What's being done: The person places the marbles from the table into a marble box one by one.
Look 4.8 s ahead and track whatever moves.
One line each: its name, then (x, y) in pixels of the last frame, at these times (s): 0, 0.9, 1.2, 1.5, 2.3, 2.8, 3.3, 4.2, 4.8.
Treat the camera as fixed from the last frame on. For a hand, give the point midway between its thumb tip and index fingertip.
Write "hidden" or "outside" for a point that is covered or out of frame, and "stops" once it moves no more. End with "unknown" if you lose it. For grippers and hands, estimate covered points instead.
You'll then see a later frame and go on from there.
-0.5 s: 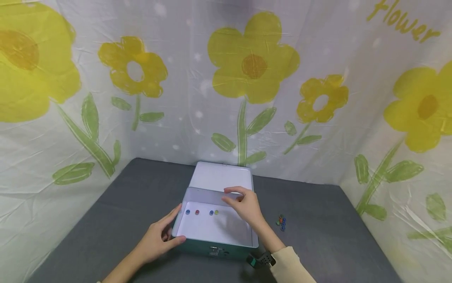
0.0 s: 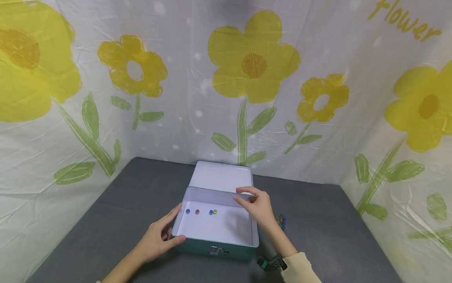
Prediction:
blue marble: hidden hidden hidden hidden hidden (283, 225) (282, 225) (284, 218) (280, 210)
right hand: (231, 194) (263, 203) (274, 209) (283, 215) (283, 219) (278, 221) (278, 226) (280, 218) (277, 211)

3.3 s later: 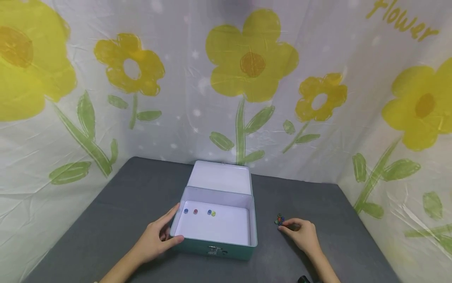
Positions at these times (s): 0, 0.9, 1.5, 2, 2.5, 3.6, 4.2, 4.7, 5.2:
blue marble: (280, 225) (282, 218) (278, 210) (267, 204) (251, 198) (225, 192) (218, 199) (216, 210) (205, 228)
right hand: (276, 226) (278, 217) (275, 211) (264, 205) (248, 199) (222, 193) (214, 199) (213, 202) (217, 200)

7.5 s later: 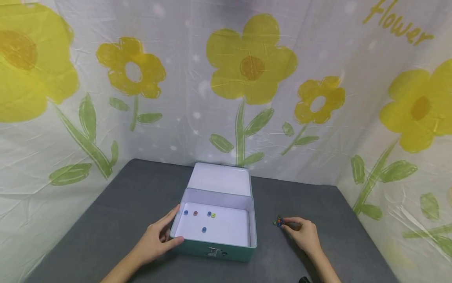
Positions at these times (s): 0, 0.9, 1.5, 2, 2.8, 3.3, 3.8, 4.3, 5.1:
blue marble: (279, 225) (279, 224) (278, 218) (272, 206) (252, 195) (240, 192) (228, 192) (218, 199) (207, 233)
right hand: (278, 223) (274, 224) (273, 218) (268, 206) (250, 196) (237, 192) (225, 193) (216, 199) (223, 194)

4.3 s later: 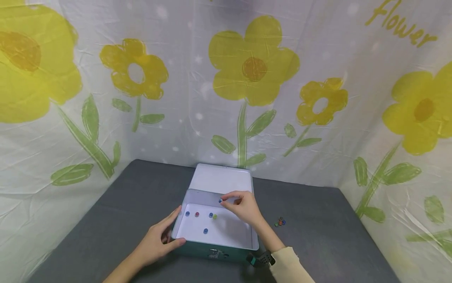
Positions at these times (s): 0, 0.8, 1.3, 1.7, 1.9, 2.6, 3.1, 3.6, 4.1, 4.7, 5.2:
blue marble: (220, 200) (202, 218) stops
right hand: (217, 200) (225, 196) (242, 194) (256, 195) (264, 198) (281, 209) (285, 218) (283, 220) (281, 221) (279, 221) (279, 216)

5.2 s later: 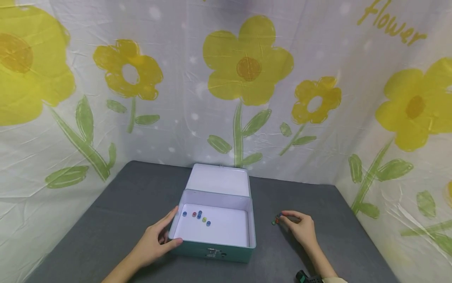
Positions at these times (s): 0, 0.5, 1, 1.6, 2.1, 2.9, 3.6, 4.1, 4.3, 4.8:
blue marble: (280, 214) (278, 208) (270, 203) (255, 196) (242, 193) (236, 191) (221, 192) (215, 200) (216, 202) (208, 219)
right hand: (276, 214) (274, 208) (266, 203) (252, 197) (239, 194) (233, 192) (219, 193) (212, 201) (213, 203) (215, 199)

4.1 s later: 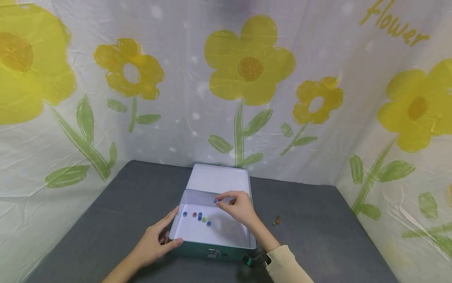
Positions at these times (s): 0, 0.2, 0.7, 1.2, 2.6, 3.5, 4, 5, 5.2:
blue marble: (215, 200) (217, 203) (208, 219) stops
red marble: (278, 222) (278, 222) (278, 222) (278, 222) (278, 222) (278, 222) (278, 220) (275, 206) (270, 203)
right hand: (212, 201) (213, 203) (215, 199) (232, 197) (277, 213) (272, 220) (273, 218) (271, 206) (265, 204)

